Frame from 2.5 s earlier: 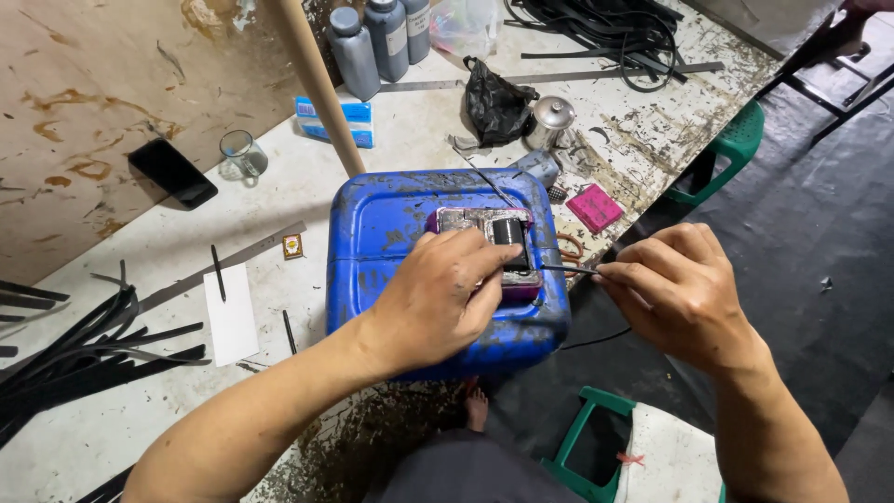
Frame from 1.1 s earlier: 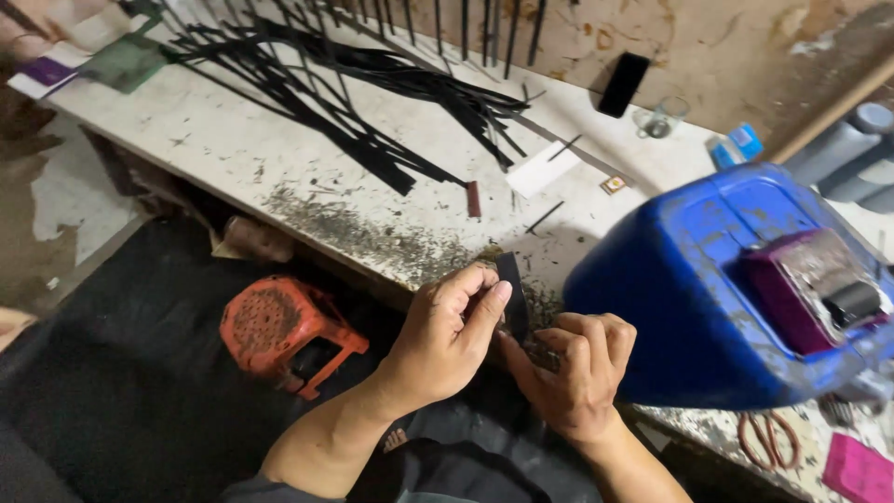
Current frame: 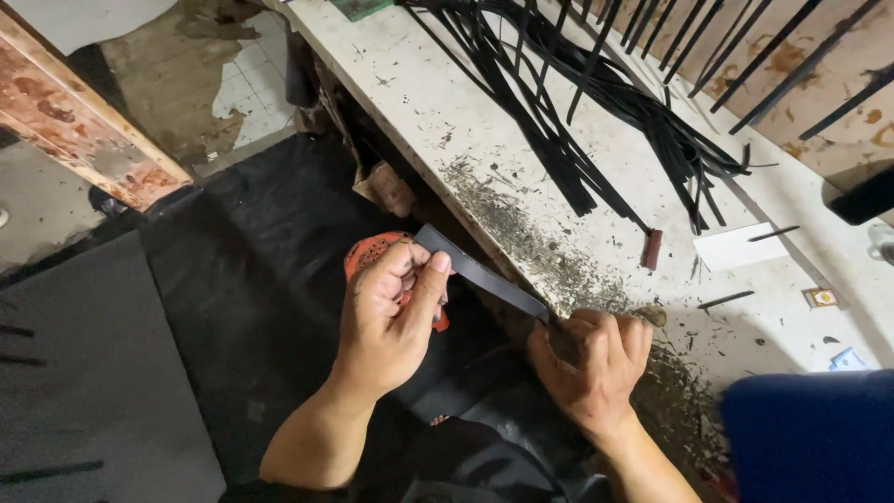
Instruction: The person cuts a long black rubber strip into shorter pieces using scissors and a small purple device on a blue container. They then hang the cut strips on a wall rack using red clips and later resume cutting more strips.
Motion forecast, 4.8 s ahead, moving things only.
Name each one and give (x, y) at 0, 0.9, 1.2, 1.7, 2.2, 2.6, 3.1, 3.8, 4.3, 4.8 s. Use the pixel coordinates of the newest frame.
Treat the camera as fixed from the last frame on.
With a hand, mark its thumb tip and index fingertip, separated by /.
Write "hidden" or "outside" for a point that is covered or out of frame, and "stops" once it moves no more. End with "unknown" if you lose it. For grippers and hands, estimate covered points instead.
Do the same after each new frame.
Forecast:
long black rubber strip: (531, 306) (452, 253) (448, 219) (438, 157) (399, 13) outside outside outside hidden hidden
left hand: (443, 262)/(437, 289) (252, 225)/(261, 247) (208, 223)/(214, 246) (272, 216)/(272, 235) (268, 121)/(260, 162) (238, 8)/(241, 57) outside outside unknown
right hand: (539, 321)/(574, 330) (496, 270)/(506, 277) (502, 227)/(510, 236) (479, 156)/(486, 167) (424, 12)/(435, 30) outside outside outside outside outside

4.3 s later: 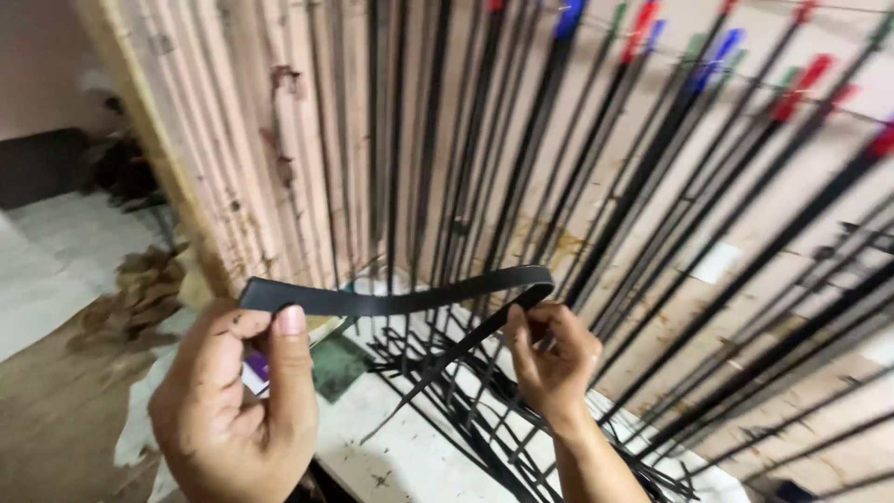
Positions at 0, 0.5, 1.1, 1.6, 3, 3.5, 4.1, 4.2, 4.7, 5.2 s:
long black rubber strip: (520, 277) (657, 299) (831, 395) outside outside outside outside outside outside outside
left hand: (284, 318)/(265, 319) (546, 172)/(534, 178) outside outside outside outside outside outside outside outside
right hand: (517, 311)/(523, 329) (611, 362)/(618, 382) (732, 458)/(732, 479) outside outside outside outside outside outside outside

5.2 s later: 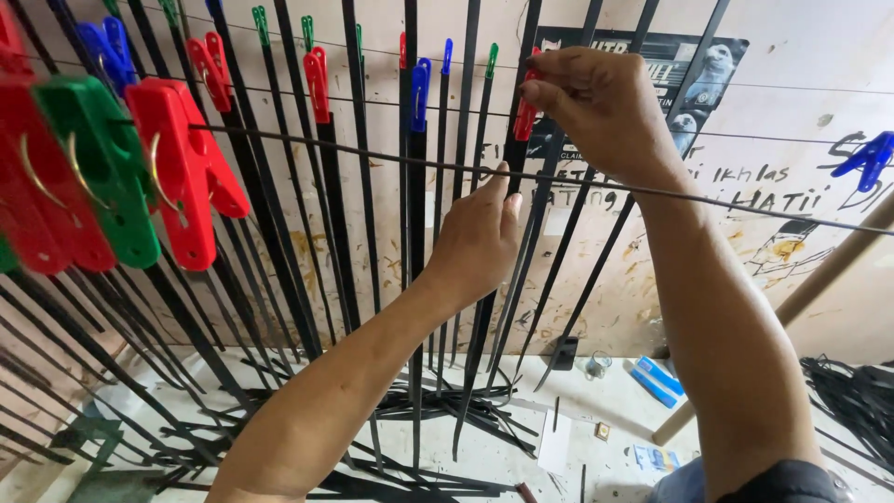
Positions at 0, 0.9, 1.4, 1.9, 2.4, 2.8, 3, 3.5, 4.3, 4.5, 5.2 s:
long black rubber strip: (485, 305) (479, 320) (474, 270) hidden hidden hidden hidden hidden hidden hidden hidden
left hand: (516, 198)/(505, 164) (504, 235)/(488, 192) (452, 406)/(463, 394) outside/(389, 499) outside/(348, 497) outside outside outside outside outside outside
right hand: (523, 91)/(528, 62) (537, 94)/(535, 70) (481, 319)/(499, 332) outside/(330, 483) outside/(342, 469) outside outside outside outside outside outside/(481, 495)

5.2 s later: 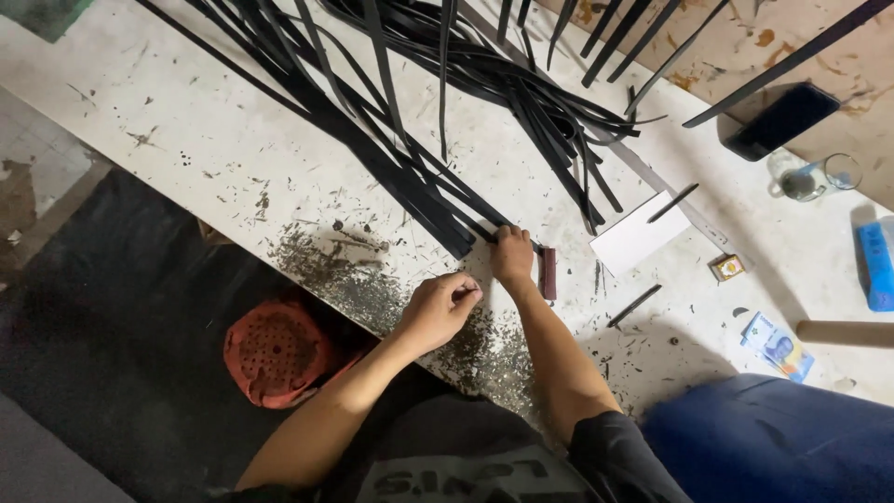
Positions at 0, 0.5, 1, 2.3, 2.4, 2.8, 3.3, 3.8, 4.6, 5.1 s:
long black rubber strip: (335, 126) (353, 202) (471, 320) (599, 439) (601, 447) (579, 451) outside outside outside outside
left hand: (477, 297)/(477, 296) (524, 329)/(526, 306) (616, 426)/(651, 436) outside outside (775, 485)/(772, 485) (749, 440)/(764, 428) (755, 500)/(749, 475) outside outside
right hand: (495, 246)/(500, 236) (536, 329)/(542, 320) (642, 401)/(668, 397) (778, 460)/(757, 439) (789, 463)/(764, 445) (799, 441)/(775, 439) (714, 479)/(719, 471) outside outside outside

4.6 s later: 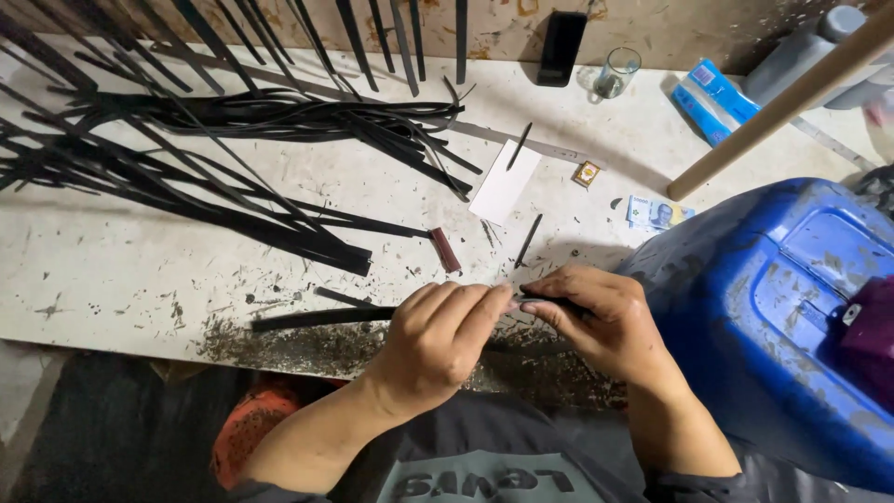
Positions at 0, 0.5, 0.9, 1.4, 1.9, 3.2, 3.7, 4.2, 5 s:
long black rubber strip: (559, 300) (567, 293) (553, 284) (560, 278) (584, 268) (598, 275) (589, 286) (563, 278) (554, 275)
left hand: (509, 299)/(508, 286) (529, 307)/(532, 287) (527, 293)/(530, 280) (530, 277)/(541, 267) (554, 264)/(564, 256) (585, 278)/(594, 260) (576, 292)/(584, 273) (541, 279)/(556, 268) (537, 276)/(548, 262)
right hand: (526, 316)/(528, 298) (563, 308)/(569, 289) (557, 292)/(559, 282) (578, 294)/(587, 277) (615, 288)/(620, 276) (617, 293)/(620, 283) (599, 302)/(602, 289) (578, 288)/(574, 291) (563, 286)/(574, 270)

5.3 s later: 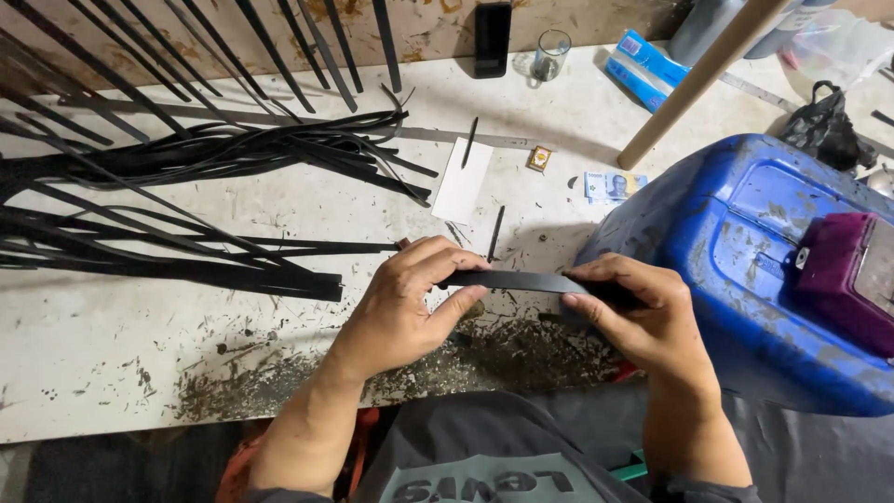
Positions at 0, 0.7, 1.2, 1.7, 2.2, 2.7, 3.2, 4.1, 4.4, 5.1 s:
long black rubber strip: (517, 281) (543, 306) (551, 309) (565, 308) (562, 304) (560, 300) (589, 287) (802, 268) (727, 204) outside
left hand: (483, 289)/(490, 269) (538, 316)/(542, 302) (544, 318)/(552, 300) (565, 317)/(574, 303) (566, 314)/(576, 301) (561, 309)/(570, 294) (604, 299)/(618, 288) (820, 257)/(785, 275) outside outside
right hand: (566, 296)/(575, 282) (566, 325)/(576, 304) (587, 323)/(598, 307) (604, 328)/(623, 314) (631, 337)/(652, 323) (658, 349)/(676, 340) (699, 364)/(717, 354) outside outside outside

